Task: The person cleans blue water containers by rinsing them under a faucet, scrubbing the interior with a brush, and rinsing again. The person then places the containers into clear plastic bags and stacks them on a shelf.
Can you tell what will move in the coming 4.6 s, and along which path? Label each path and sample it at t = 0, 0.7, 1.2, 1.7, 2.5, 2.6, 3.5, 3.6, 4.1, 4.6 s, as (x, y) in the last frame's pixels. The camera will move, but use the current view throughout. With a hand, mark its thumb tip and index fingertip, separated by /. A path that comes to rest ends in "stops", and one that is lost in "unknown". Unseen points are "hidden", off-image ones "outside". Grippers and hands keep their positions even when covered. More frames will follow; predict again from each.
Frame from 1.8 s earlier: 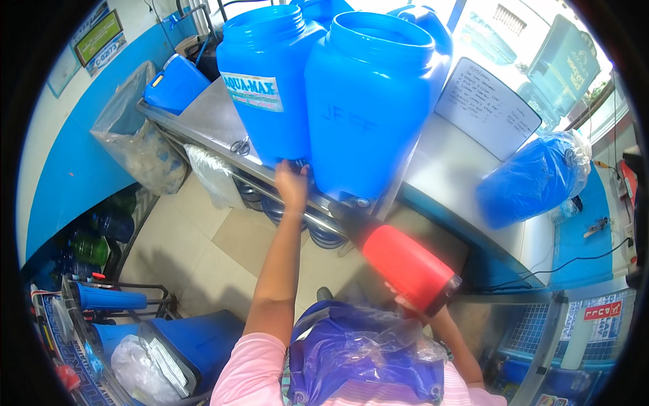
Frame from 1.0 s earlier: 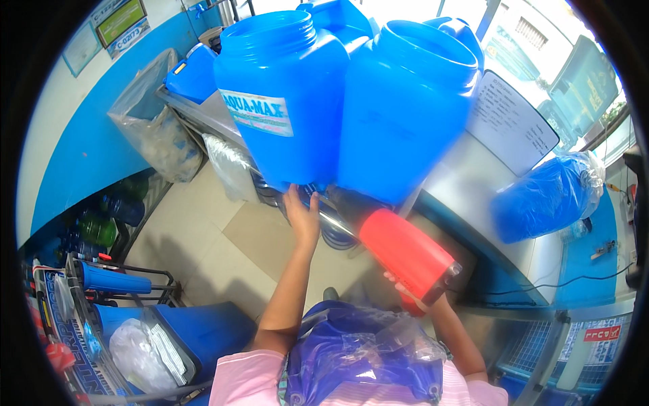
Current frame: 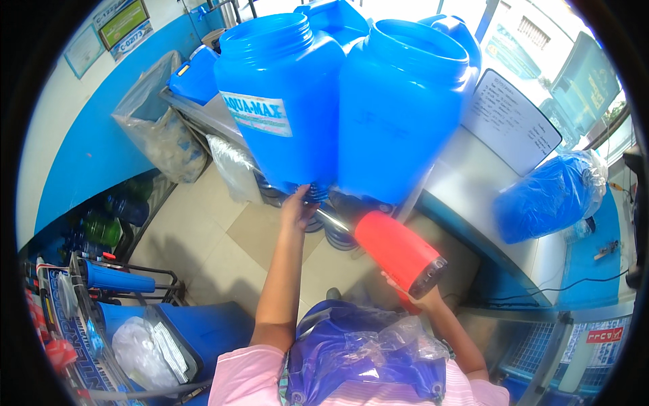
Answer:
red heat gun: (396, 250) (385, 247) (340, 258) (330, 271) (325, 259) (316, 265) (340, 267) (323, 270) (330, 268) (448, 283)
left hand: (305, 181)/(308, 184) (299, 177)/(306, 184) (286, 192)/(305, 190) (286, 194)/(302, 194) (283, 196)/(303, 192) (281, 197)/(300, 190) (290, 196)/(301, 193) (287, 206)/(297, 201) (262, 254)/(266, 249) (314, 237)/(318, 233)
right hand: (391, 279)/(390, 262) (380, 275)/(380, 261) (356, 287)/(358, 256) (352, 289)/(349, 265) (345, 281)/(346, 257) (341, 282)/(341, 260) (358, 283)/(361, 264) (346, 284)/(349, 266) (352, 283)/(354, 266) (450, 310)/(455, 287)

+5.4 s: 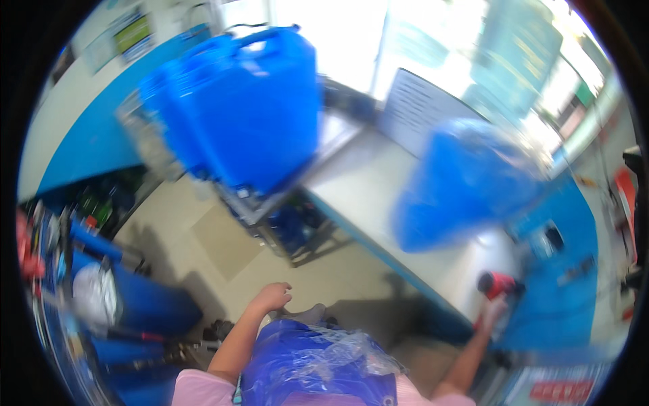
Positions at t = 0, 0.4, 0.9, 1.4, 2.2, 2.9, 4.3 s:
blue water container with Aqua-Max label: (172, 114) (172, 114) (172, 114) (172, 114) (172, 114) (172, 114) (197, 72)
left hand: (288, 297)/(289, 288) (265, 309)/(262, 301) (173, 356)/(168, 349) (140, 354)/(141, 355) (150, 378)/(145, 376) (127, 188)/(125, 174) (121, 75)/(131, 78)
right hand: (489, 295)/(499, 292) (327, 264)/(318, 254) (196, 346)/(182, 350) (162, 326)/(152, 331) (149, 345)/(143, 352) (186, 191)/(182, 180) (200, 138)/(191, 133)

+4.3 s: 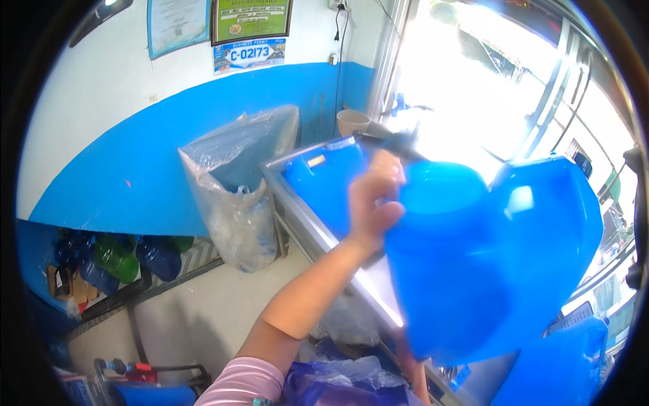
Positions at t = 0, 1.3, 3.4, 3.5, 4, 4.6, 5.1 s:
blue water container with Aqua-Max label: (487, 259) (485, 288) (366, 180) (358, 181) (333, 163) (328, 157) (330, 152)
blue water container with sealed neck and sponge in handle: (324, 183) (341, 177) (329, 107) stops
left hand: (400, 210)/(385, 211) (336, 161)/(336, 157) (357, 170)/(363, 169) (342, 174)/(344, 178) (337, 188)/(327, 173) stops
right hand: (424, 335)/(416, 329) (409, 337)/(418, 328) (422, 251)/(421, 252) (412, 240)/(412, 242) (373, 135)/(380, 135) (365, 1)/(374, 0) (353, 18)/(361, 6)

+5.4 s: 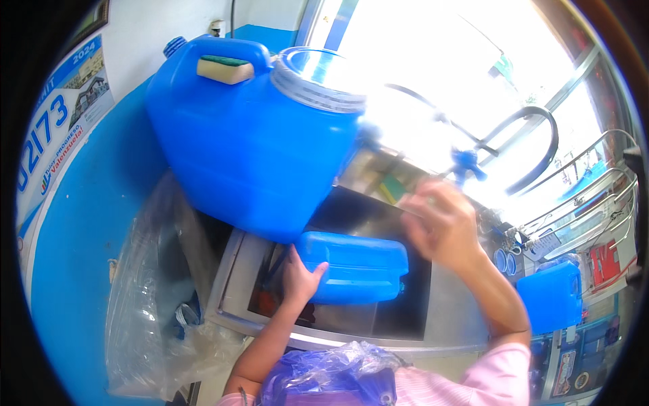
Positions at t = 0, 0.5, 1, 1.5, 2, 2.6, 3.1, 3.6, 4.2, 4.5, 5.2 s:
blue water container with Aqua-Max label: (350, 268) (360, 266) (365, 258) (332, 261) (357, 266) (368, 258) (358, 251) (361, 258) (358, 257) (386, 269) (433, 288)
left hand: (325, 264)/(289, 241) (346, 258)/(313, 234) (375, 254)/(341, 225) (324, 278)/(278, 258) (355, 267)/(320, 234) (416, 196)/(416, 202) (364, 71)/(368, 62) outside (476, 72)/(483, 41) (402, 199)/(422, 194) (379, 234)/(388, 227)
right hand: (413, 214)/(409, 196) (475, 160)/(477, 142) (422, 273)/(427, 266) (399, 238)/(386, 243) (424, 272)/(403, 269) (427, 288)/(407, 281) (424, 285)/(404, 276) (418, 297)/(400, 286) (416, 293)/(400, 288) (450, 326)/(432, 311) (487, 368)/(468, 349)

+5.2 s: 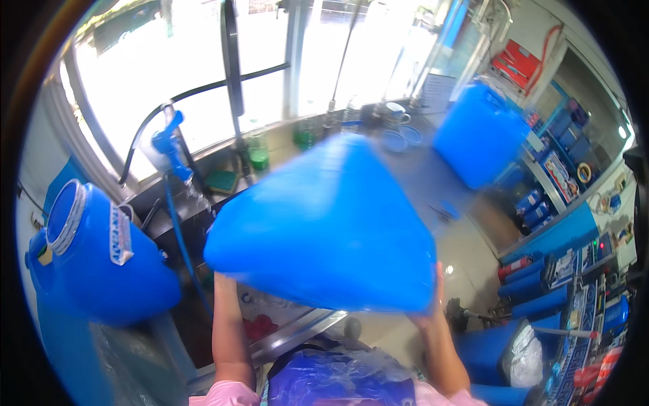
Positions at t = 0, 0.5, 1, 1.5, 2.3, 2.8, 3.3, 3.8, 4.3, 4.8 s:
blue water container with Aqua-Max label: (327, 228) (396, 176) (476, 154) (462, 136) stops
blue water container marked JEFF: (481, 135) (481, 135) (481, 135) (514, 148) (539, 198) (368, 225) (273, 248) (265, 257) (242, 276) (238, 282)
left hand: (225, 235)/(231, 221) (297, 139)/(301, 124) (510, 123)/(494, 119) (523, 123)/(517, 116) (551, 182)/(543, 177) (243, 201)/(253, 189) (204, 294)/(212, 284) (221, 282)/(228, 285) (218, 287)/(185, 279) (219, 286)/(183, 279)
right hand: (443, 263)/(405, 259) (481, 216)/(451, 212) (517, 156)/(531, 144) (516, 149)/(529, 139) (511, 265)/(503, 259) (431, 255)/(411, 254) (340, 190)/(329, 195) (289, 216)/(298, 208) unknown

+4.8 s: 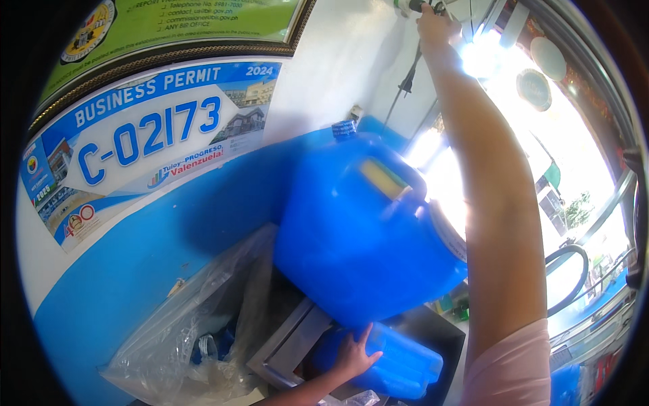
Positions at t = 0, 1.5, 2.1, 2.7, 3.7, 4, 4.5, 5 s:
blue water container marked JEFF: (387, 362) (401, 357) (418, 360) (400, 351) (416, 366) (448, 401) (499, 398) outside
left hand: (381, 354)/(369, 320) (376, 349)/(350, 324) (419, 331)/(411, 312) (469, 103)/(451, 84) (533, 289)/(555, 274) (420, 319)/(427, 317) (424, 364)/(431, 359) (508, 398)/(511, 398)
right hand: (414, 9)/(432, 13) (445, 342)/(423, 345) (451, 376)/(435, 367) (443, 379)/(426, 369) outside/(438, 398) outside outside unknown

